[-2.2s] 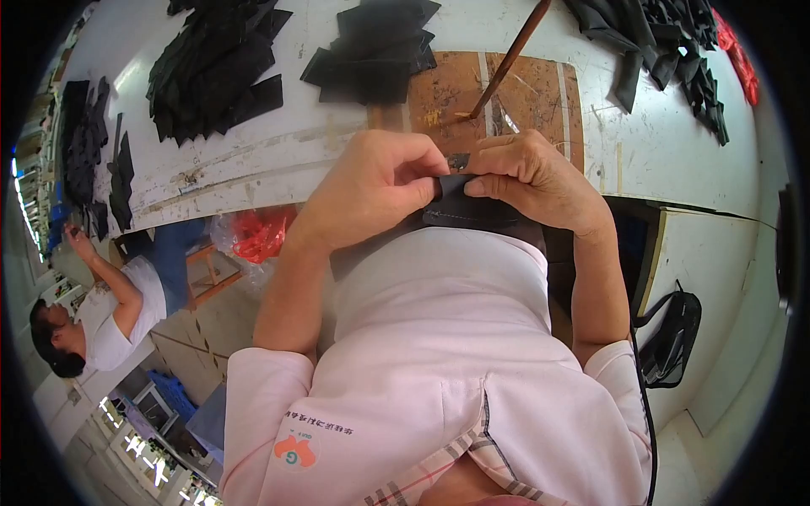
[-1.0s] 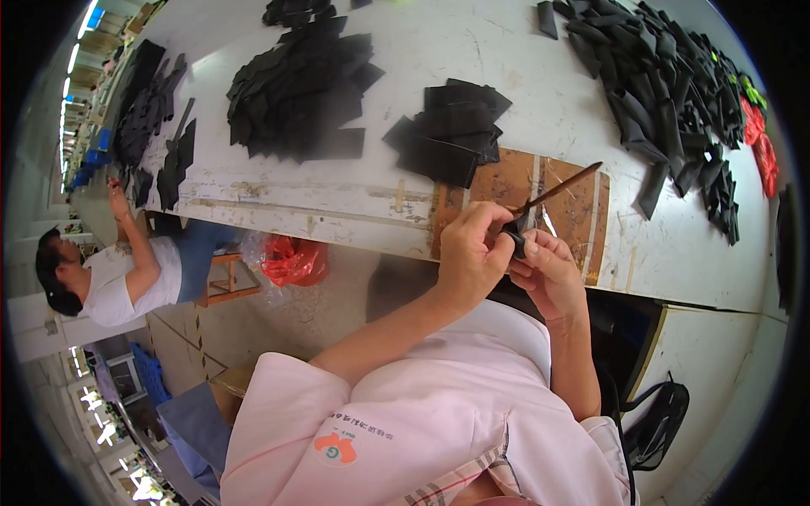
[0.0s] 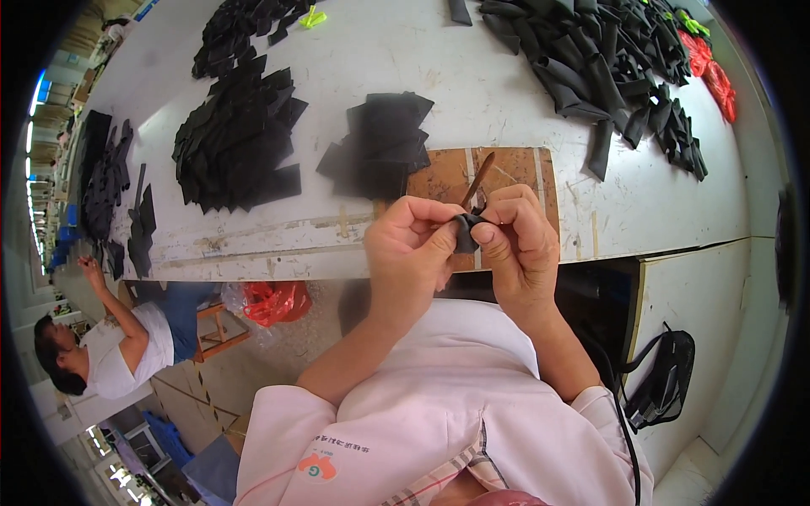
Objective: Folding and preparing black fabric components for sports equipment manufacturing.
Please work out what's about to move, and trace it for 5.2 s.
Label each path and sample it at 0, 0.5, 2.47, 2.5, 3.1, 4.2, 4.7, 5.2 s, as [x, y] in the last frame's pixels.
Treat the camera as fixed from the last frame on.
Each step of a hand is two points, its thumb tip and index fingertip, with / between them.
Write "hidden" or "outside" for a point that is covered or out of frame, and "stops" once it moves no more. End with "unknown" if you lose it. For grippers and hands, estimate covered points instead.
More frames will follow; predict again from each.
black fabric sleeve: [467, 231] [467, 162] [466, 155] [470, 157] [465, 166] [454, 178] [489, 174] [472, 172]
left hand: [456, 228]/[450, 221] [439, 146]/[463, 115] [428, 144]/[446, 124] [430, 149]/[449, 132] [431, 147]/[441, 137] [435, 186]/[432, 173] [503, 187]/[496, 178] [440, 151]/[460, 145]
right hand: [480, 224]/[492, 224] [492, 140]/[490, 170] [483, 137]/[484, 166] [487, 142]/[486, 171] [485, 143]/[485, 174] [461, 227]/[481, 199] [473, 219]/[488, 204] [467, 207]/[487, 191]

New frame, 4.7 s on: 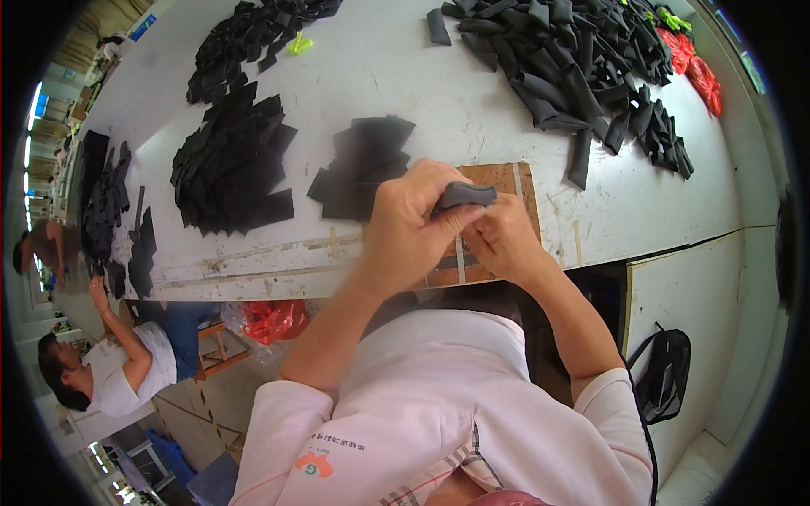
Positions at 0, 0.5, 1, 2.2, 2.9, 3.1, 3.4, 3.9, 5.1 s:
black fabric sleeve: [464, 196] [445, 196] [436, 207] hidden hidden hidden hidden hidden hidden
black fabric sleeve: hidden hidden hidden [375, 130] [345, 119] [388, 187] [456, 254] [515, 257] [534, 268]
left hand: [476, 208]/[468, 200] [409, 183]/[428, 176] [402, 187]/[419, 181] [363, 132]/[351, 132] [336, 129]/[327, 118] [358, 210]/[359, 180] [425, 273]/[425, 243] [476, 257]/[471, 235] [511, 261]/[508, 261]
right hand: [453, 238]/[466, 223] [445, 228]/[464, 212] [443, 228]/[467, 234] [474, 208]/[464, 234] [461, 229]/[458, 248] [446, 249]/[438, 247] [442, 263]/[438, 254] [497, 257]/[507, 253] [507, 312]/[536, 278]

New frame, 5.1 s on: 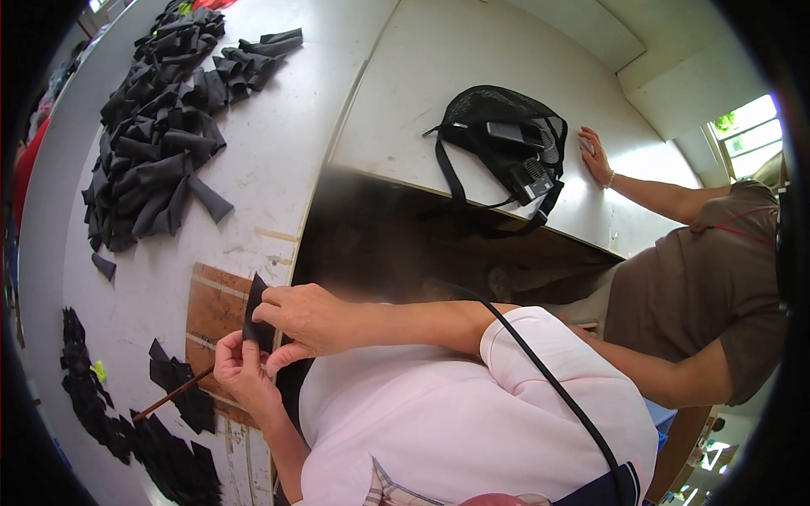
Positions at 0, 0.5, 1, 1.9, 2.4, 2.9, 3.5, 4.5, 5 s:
black fabric sleeve: [258, 316] [258, 329] [247, 340] [248, 382] [228, 364] [241, 392] [147, 394] [172, 393] [177, 389]
left hand: [247, 334]/[248, 336] [260, 343]/[257, 341] [256, 359]/[240, 339] [250, 397]/[231, 375] [232, 377]/[223, 369] [230, 399]/[216, 388] [139, 405]/[121, 384] [165, 402]/[159, 391] [176, 401]/[167, 381]
right hand: [276, 369]/[265, 320] [278, 350]/[277, 340] [265, 343]/[263, 336] [243, 366]/[259, 371] [240, 368]/[248, 362] [234, 379]/[250, 377] [138, 380]/[155, 384] [159, 385]/[182, 385] [163, 381]/[186, 382]

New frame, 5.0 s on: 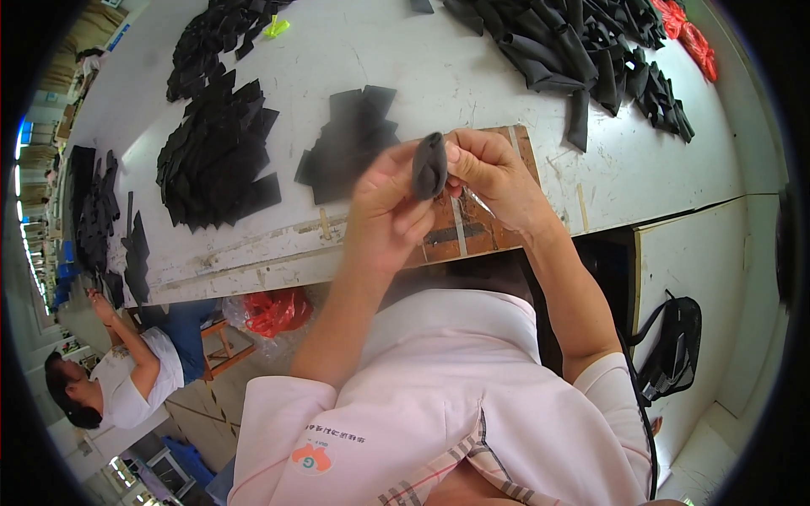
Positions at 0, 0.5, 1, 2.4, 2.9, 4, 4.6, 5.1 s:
black fabric sleeve: [429, 166] [431, 147] [432, 141] [410, 146] [433, 152] hidden hidden hidden
black fabric sleeve: hidden hidden hidden hidden hidden [369, 206] [476, 234] [487, 224]
left hand: [405, 166]/[424, 145] [414, 155]/[411, 134] [464, 156]/[462, 137] [334, 134]/[348, 117] [384, 145]/[389, 138] [365, 171]/[367, 157] [429, 218]/[416, 198] [467, 237]/[471, 228]
right hand: [443, 147]/[444, 176] [432, 183]/[459, 150] [449, 178]/[459, 175] [448, 170]/[447, 173] [447, 206]/[447, 184] [433, 240]/[443, 235] [466, 235]/[470, 233] [484, 230]/[503, 238]

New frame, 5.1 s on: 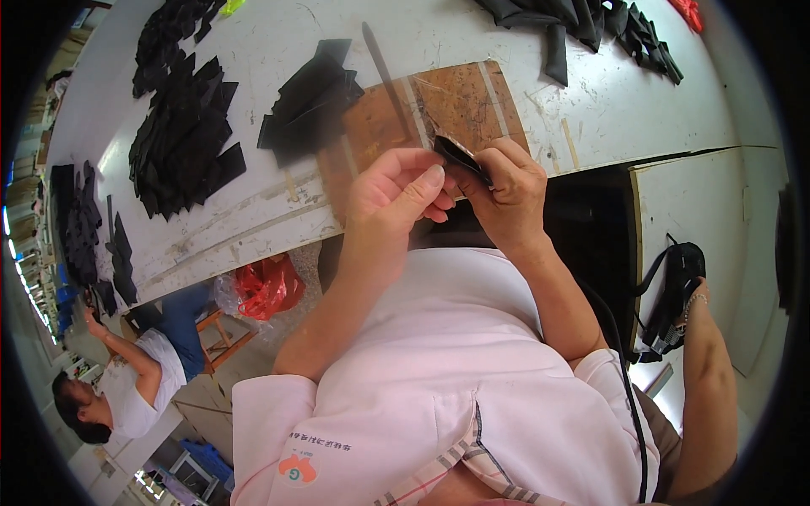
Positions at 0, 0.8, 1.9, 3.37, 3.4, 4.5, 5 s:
black fabric sleeve: [461, 159] [459, 165] [424, 184] [396, 98] [390, 87] [396, 107] [356, 86]
left hand: [434, 170]/[441, 161] [422, 169]/[429, 170] [416, 194]/[411, 171] [335, 90]/[348, 64] [308, 69]/[334, 37] [375, 106]/[378, 86] [317, 91]/[313, 76]
right hand: [459, 167]/[480, 173] [482, 181]/[482, 167] [433, 183]/[433, 188] [388, 56]/[415, 78] [385, 26]/[412, 63] [396, 78]/[402, 110] [393, 107]/[409, 74]

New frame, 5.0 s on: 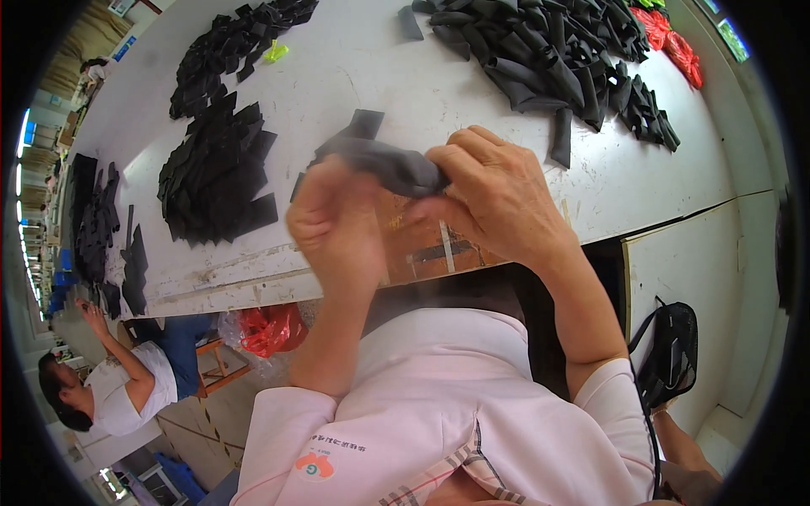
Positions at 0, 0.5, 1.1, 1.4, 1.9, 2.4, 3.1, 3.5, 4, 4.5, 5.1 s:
black fabric sleeve: [395, 168] [443, 172] [439, 170] [389, 161] [405, 166] [447, 144] [486, 125] stops
black fabric sleeve: [363, 125] [363, 125] [363, 125] [363, 125] [363, 125] [369, 129] [396, 189] [440, 229] [448, 238] [438, 246] [419, 230]
left hand: [373, 179]/[371, 167] [456, 186]/[447, 166] [402, 133]/[412, 125] [315, 149]/[334, 141] [354, 147]/[367, 147] [367, 111]/[347, 107] [355, 217]/[351, 195] [405, 244]/[401, 231] [429, 246]/[431, 248] [419, 246]/[422, 241] [417, 243]/[412, 238]
right hand: [426, 195]/[441, 167] [432, 206]/[439, 204] [426, 202]/[438, 187] [427, 204]/[446, 185] [422, 213]/[438, 205] [515, 175]/[486, 202] [403, 236]/[398, 228] [422, 235]/[430, 238] [448, 237]/[454, 235] [452, 252]/[460, 249] [438, 244]/[438, 237]

